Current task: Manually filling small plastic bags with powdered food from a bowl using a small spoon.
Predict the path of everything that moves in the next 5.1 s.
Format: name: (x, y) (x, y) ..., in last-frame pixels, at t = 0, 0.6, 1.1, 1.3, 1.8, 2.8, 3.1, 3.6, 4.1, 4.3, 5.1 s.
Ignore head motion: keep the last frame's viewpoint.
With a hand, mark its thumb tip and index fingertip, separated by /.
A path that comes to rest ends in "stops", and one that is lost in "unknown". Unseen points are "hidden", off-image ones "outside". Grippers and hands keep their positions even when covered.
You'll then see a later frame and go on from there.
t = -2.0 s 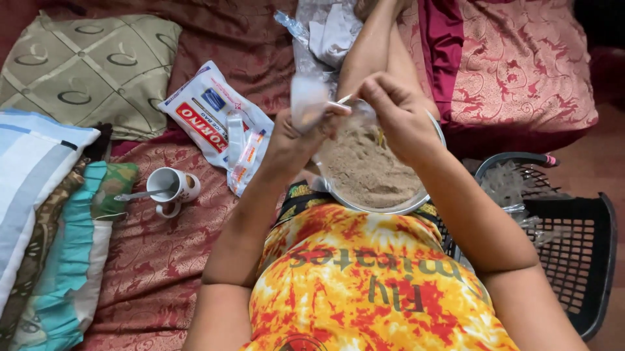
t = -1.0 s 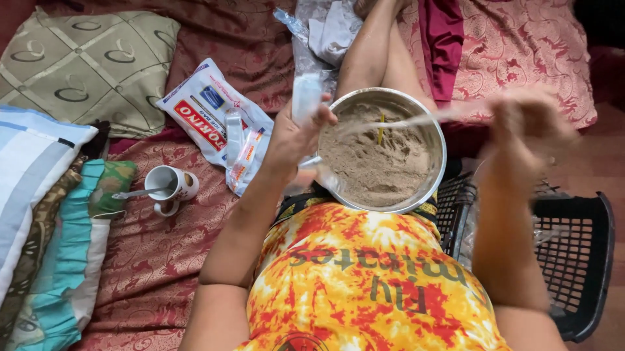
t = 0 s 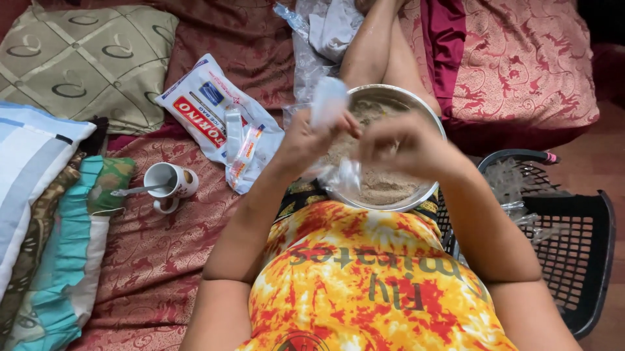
bundle of clear plastic bags: (327, 104) (322, 101) (310, 100) (314, 99) (312, 93) (325, 102) (333, 92) (300, 75) (329, 90) (306, 78) (319, 96)
small yellow spoon: (382, 130) (382, 130) (382, 99) (366, 112) (397, 68) (389, 121) stops
narrow clear plastic bag: (350, 161) (358, 110) (347, 100) (350, 98) (351, 94) (360, 91) (369, 84) (343, 104) (362, 101) (338, 106) (490, 137)
left hand: (354, 125)/(355, 131) (352, 116)/(348, 116) (338, 110)/(335, 106) (343, 111)/(339, 107) (337, 101)/(335, 103) (356, 122)/(353, 104) (360, 116)/(364, 107) (337, 73)/(337, 83) (363, 119)/(355, 109) (346, 90)/(341, 87) (335, 97)/(342, 120)
right hand: (358, 165)/(358, 163) (382, 101)/(382, 101) (395, 83)/(394, 79) (372, 94)/(373, 90) (417, 45)/(421, 43) (379, 55)/(389, 55) (380, 51)/(390, 61) (342, 122)/(341, 128) (364, 103)/(362, 98) (345, 127)/(345, 124) (558, 113)/(567, 127)

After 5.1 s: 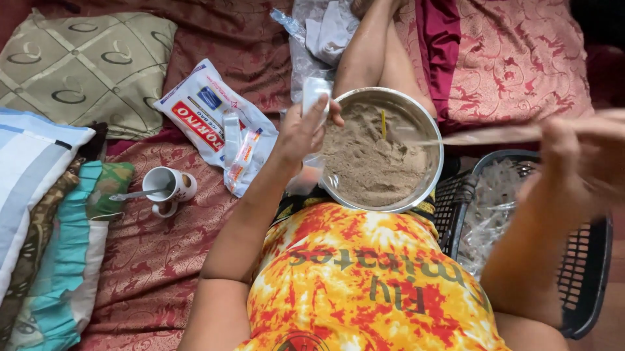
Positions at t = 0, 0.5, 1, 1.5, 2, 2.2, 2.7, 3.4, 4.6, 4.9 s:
bundle of clear plastic bags: (314, 99) (332, 100) (335, 103) (338, 101) (316, 97) (311, 96) (304, 99) (305, 93) (321, 99) (327, 101)
small yellow spoon: (384, 124) (384, 124) (384, 124) (384, 124) (384, 124) (383, 125) (385, 113) (401, 67) (384, 128) (384, 128)
narrow clear plastic bag: hidden hidden (363, 135) (378, 109) (364, 103) (349, 102) (347, 101) (347, 96) (360, 91) (369, 86)
left hand: (330, 100)/(338, 122) (370, 123)/(360, 123) (363, 127)/(361, 129) (367, 124)/(367, 124) (349, 111)/(345, 109) (342, 109)/(338, 106) (337, 104)/(332, 101) (330, 101)/(329, 103) (349, 118)/(346, 100) (356, 121)/(360, 112)
right hand: (550, 111)/(559, 125) (350, 125)/(362, 113) (376, 135)/(370, 124) (390, 102)/(397, 111) (387, 104)/(384, 91) (388, 116)/(383, 105) (392, 96)/(389, 89) (424, 45)/(428, 40) (377, 77)/(385, 81) (391, 46)/(398, 51)

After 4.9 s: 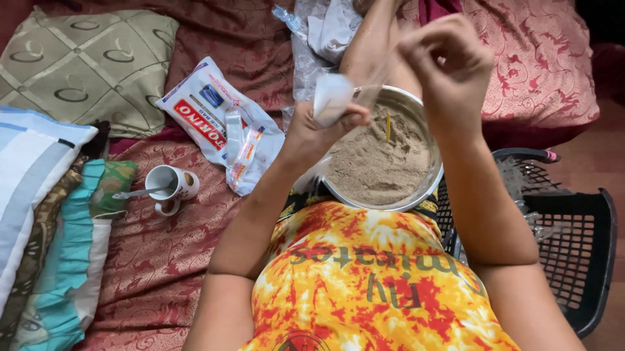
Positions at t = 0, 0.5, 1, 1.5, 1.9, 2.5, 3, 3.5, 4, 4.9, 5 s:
bundle of clear plastic bags: (331, 99) (302, 81) (317, 89) (334, 97) (321, 101) (333, 104) (336, 106) (315, 98) (308, 97) (313, 92) (313, 92)
small yellow spoon: (388, 128) (388, 128) (388, 128) (388, 128) (388, 128) (388, 128) (388, 128) (388, 128) (374, 116) (386, 76) (405, 73)
narrow clear plastic bag: (373, 86) (338, 108) (351, 112) (379, 96) (490, 136) hidden hidden hidden hidden hidden hidden
narrow clear plastic bag: hidden hidden hidden hidden hidden hidden (370, 114) (362, 100) (351, 102) (349, 96) (354, 94)
left hand: (360, 120)/(364, 111) (340, 84)/(339, 83) (359, 115)/(349, 103) (364, 120)/(357, 107) (330, 99)/(341, 115) (373, 126)/(361, 127) (367, 129)/(362, 130) (346, 116)/(339, 114) (338, 110)/(331, 105) (339, 102)/(336, 102) (339, 102)/(337, 102)
right hand: (396, 45)/(403, 50) (346, 123)/(346, 124) (360, 114)/(359, 114) (404, 76)/(401, 79) (537, 114)/(555, 128) (354, 121)/(356, 122) (381, 108)/(386, 110) (387, 107)/(387, 97) (384, 99)/(383, 93) (408, 60)/(412, 58) (425, 62)/(425, 59)

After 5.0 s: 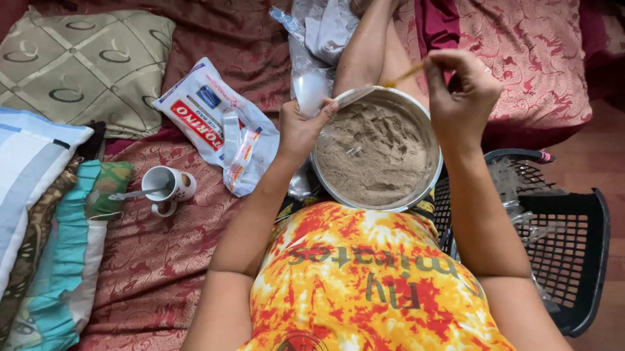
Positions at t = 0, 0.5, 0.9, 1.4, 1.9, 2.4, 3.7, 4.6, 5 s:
bundle of clear plastic bags: (311, 95) (326, 99) (328, 95) (300, 77) (333, 94) (310, 86) (330, 103) (318, 99) (303, 97)
small yellow spoon: (402, 76) (388, 134) stops
narrow clear plastic bag: (352, 97) (355, 96) (353, 96) (342, 104) (364, 105) (336, 114) hidden hidden hidden
narrow clear plastic bag: hidden hidden hidden hidden hidden hidden hidden (364, 111) (341, 99)
left hand: (337, 104)/(334, 105) (355, 115)/(354, 107) (363, 118)/(357, 109) (341, 79)/(342, 81) (362, 116)/(363, 115) (348, 98)/(335, 90) (369, 132)/(359, 128) (348, 118)/(343, 118) (336, 103)/(332, 103)
right hand: (421, 65)/(422, 62) (362, 102)/(364, 81) (354, 86)/(362, 89) (345, 107)/(348, 119) (371, 93)/(357, 90) (344, 127)/(344, 127) (356, 133)/(361, 131) (385, 106)/(386, 92) (390, 117)/(388, 111)

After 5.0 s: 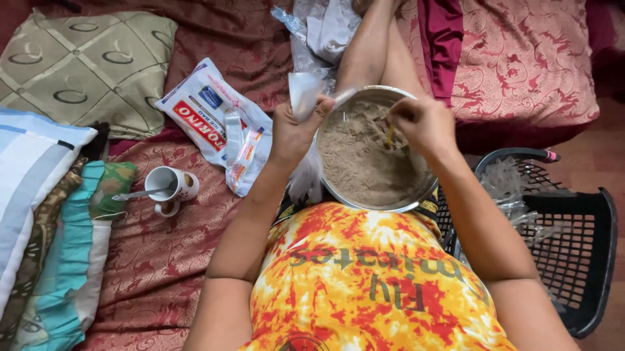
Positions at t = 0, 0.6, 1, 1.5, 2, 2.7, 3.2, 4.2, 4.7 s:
bundle of clear plastic bags: (304, 96) (306, 99) (319, 96) (308, 96) (319, 98) (314, 94) (322, 97) (301, 86) (339, 111)
small yellow spoon: (390, 134) (388, 99) (375, 89) (383, 145) (392, 87) (378, 146) stops
narrow clear plastic bag: (342, 98) (346, 102) (350, 100) (345, 96) (358, 104) (350, 97) (353, 97) (341, 96) (372, 133)
left hand: (337, 102)/(333, 101) (332, 108)/(327, 110) (343, 106)/(340, 109) (338, 106)/(333, 104) (346, 111)/(341, 114) (347, 103)/(342, 97) (353, 120)/(357, 109) (343, 98)/(340, 119) (372, 141)/(367, 127)
right hand: (392, 116)/(390, 109) (402, 77)/(402, 74) (396, 67)/(400, 65) (384, 126)/(384, 125) (407, 59)/(411, 55) (348, 95)/(355, 78) (355, 80)/(364, 83) (342, 140)/(345, 149) (362, 130)/(357, 106)

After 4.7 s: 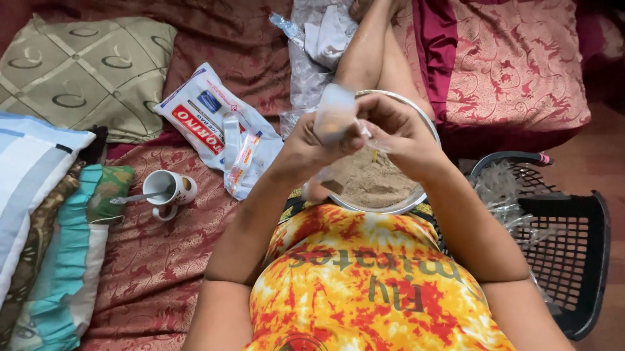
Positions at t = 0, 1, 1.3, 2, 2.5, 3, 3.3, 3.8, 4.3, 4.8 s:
bundle of clear plastic bags: (334, 113) (339, 114) (300, 95) (329, 106) (330, 108) (308, 101) (299, 100) (302, 100) (305, 100) (296, 95)
small yellow spoon: (374, 155) (374, 155) (374, 155) (374, 155) (374, 155) (374, 155) (371, 148) (358, 132) (387, 79) (396, 120)
narrow clear plastic bag: (367, 135) (405, 97) (494, 134) hidden hidden hidden hidden hidden hidden hidden
narrow clear plastic bag: hidden hidden hidden hidden (355, 131) (351, 108) (337, 105) (344, 101) (346, 102) (333, 112)
left hand: (367, 143)/(362, 129) (358, 132)/(352, 114) (318, 99)/(322, 115) (367, 125)/(361, 113) (358, 132)/(352, 131) (338, 116)/(333, 114) (331, 111)/(326, 109) (333, 112)/(330, 108) (332, 110)/(329, 108) (327, 104)/(323, 99)
right hand: (357, 132)/(352, 108) (448, 71)/(444, 76) (573, 131)/(570, 142) (344, 112)/(348, 111) (369, 107)/(374, 114) (379, 131)/(375, 119) (369, 137)/(369, 118) (362, 117)/(361, 111) (404, 56)/(406, 55) (404, 87)/(401, 92)

